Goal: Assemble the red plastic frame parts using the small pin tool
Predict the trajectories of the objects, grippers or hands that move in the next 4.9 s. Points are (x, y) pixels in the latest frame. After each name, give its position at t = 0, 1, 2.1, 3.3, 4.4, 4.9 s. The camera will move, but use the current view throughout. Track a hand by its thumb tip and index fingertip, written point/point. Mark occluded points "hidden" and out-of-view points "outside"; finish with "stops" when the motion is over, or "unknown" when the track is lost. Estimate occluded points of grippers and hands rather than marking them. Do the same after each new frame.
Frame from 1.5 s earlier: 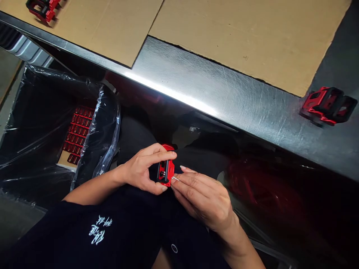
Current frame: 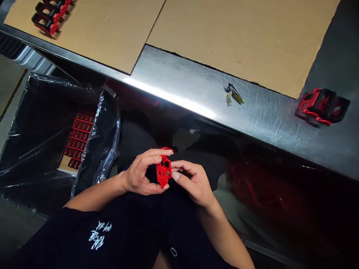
red and black plastic frame: (163, 172) (161, 167) (164, 163) (142, 171) hidden hidden
left hand: (169, 188)/(165, 158) (166, 188)/(160, 151) (165, 184)/(160, 150) (134, 180)/(135, 168) (68, 157)/(64, 158) unknown
right hand: (170, 173)/(164, 167) (166, 182)/(159, 173) (168, 178)/(165, 167) (151, 175)/(148, 163) (157, 147)/(163, 146) (212, 130)/(215, 128)

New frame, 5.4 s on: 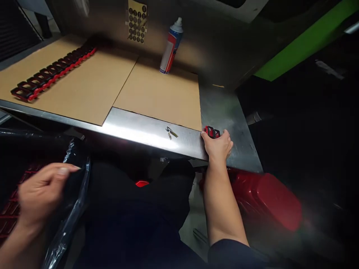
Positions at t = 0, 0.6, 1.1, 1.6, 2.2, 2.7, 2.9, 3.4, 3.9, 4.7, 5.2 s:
stack of red and black plastic frames: (210, 132) (135, 185) (132, 196) (130, 206) (131, 202) (130, 202) (129, 202) (131, 203) (125, 200) (127, 198) (131, 201)
red and black plastic frame: (217, 134) (142, 182) (145, 195) (146, 193) (144, 192) (141, 192) (140, 191) (142, 192) (140, 191) (143, 187) (141, 191)
right hand: (203, 133)/(226, 130) (136, 199)/(152, 167) (140, 210)/(142, 177) (143, 204)/(146, 175) (143, 203)/(144, 175) (141, 203)/(142, 176) (141, 205)/(144, 175) (152, 196)/(144, 195) (144, 199)/(142, 202) (140, 199)/(140, 201) (135, 202)/(135, 201)

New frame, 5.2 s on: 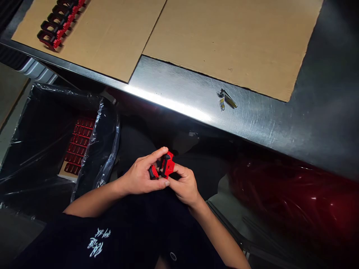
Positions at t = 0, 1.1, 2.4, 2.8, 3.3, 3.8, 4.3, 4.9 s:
metal nail clipper tool: (227, 99) (227, 99) (227, 99) (227, 99) (227, 99) (227, 99) (227, 99) (205, 148)
stack of red and black plastic frames: (155, 171) (157, 173) (147, 171) (147, 171) (151, 177) (159, 177) (159, 167) (159, 174)
red and black plastic frame: (167, 166) (167, 169) (167, 168) (168, 169) (170, 177) (170, 177) outside hidden
left hand: (168, 181)/(169, 148) (162, 175)/(168, 151) (158, 175)/(164, 160) (158, 174)/(165, 162) (167, 194)/(168, 169) (165, 190)/(174, 160) (162, 182)/(166, 152) (158, 181)/(164, 155)
right hand: (160, 175)/(160, 174) (176, 176)/(170, 168) (181, 173)/(172, 170) (180, 178)/(177, 173) (180, 168)/(175, 171) (174, 162)/(175, 172) (208, 130)/(210, 131) unknown

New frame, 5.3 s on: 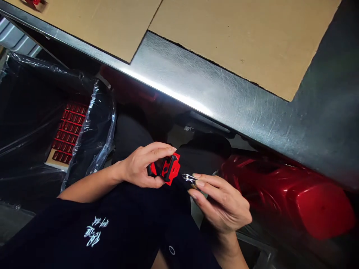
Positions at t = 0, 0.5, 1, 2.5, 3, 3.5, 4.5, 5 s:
metal nail clipper tool: (190, 179) (177, 180) (179, 180) (168, 180) (194, 162) (249, 97) (260, 93) (260, 93)
stack of red and black plastic frames: (166, 168) (163, 168) (163, 168) (160, 169) (152, 160) (150, 163) (163, 175) (165, 175)
left hand: (163, 176)/(177, 149) (162, 179)/(174, 150) (162, 177)/(175, 151) (160, 178)/(172, 152) (158, 181)/(156, 145) (158, 182)/(152, 151) (163, 182)/(167, 173) (164, 180)/(169, 175)
right hand: (189, 186)/(194, 183) (169, 187)/(170, 185) (173, 185)/(171, 185) (167, 185)/(167, 187) (189, 166)/(196, 172) (243, 101)/(249, 104) (169, 171)/(162, 174) (167, 171)/(163, 173)

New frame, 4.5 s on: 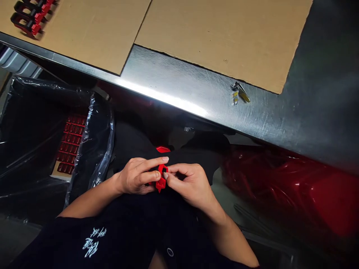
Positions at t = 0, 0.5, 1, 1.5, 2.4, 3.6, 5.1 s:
left hand: (161, 185)/(162, 176) (161, 184)/(164, 177) (161, 185)/(163, 176) (160, 184)/(162, 175) (161, 186)/(162, 171) (161, 187)/(164, 173) (163, 186)/(159, 165)
right hand: (166, 174)/(160, 177) (164, 174)/(160, 177) (163, 174)/(158, 176) (163, 174)/(158, 175) (165, 175)/(158, 177) (165, 175)/(158, 179) (193, 152)/(190, 152)

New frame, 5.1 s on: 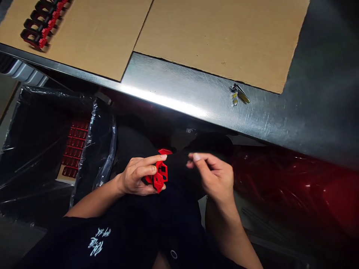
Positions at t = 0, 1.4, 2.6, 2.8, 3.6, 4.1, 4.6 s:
stack of red and black plastic frames: (158, 176) (155, 168) (158, 165) (158, 165) (158, 173) (156, 167) (156, 163)
left hand: (165, 189)/(159, 169) (165, 186)/(156, 159) (164, 182)/(158, 147) (164, 181)/(157, 147) (164, 195)/(161, 154) (161, 192)/(157, 149) (160, 184)/(153, 147)
right hand: (194, 155)/(191, 155) (167, 185)/(156, 175) (165, 175)/(165, 168) (165, 172)/(162, 167) (173, 160)/(163, 167) (167, 179)/(157, 169) (167, 172)/(161, 164)

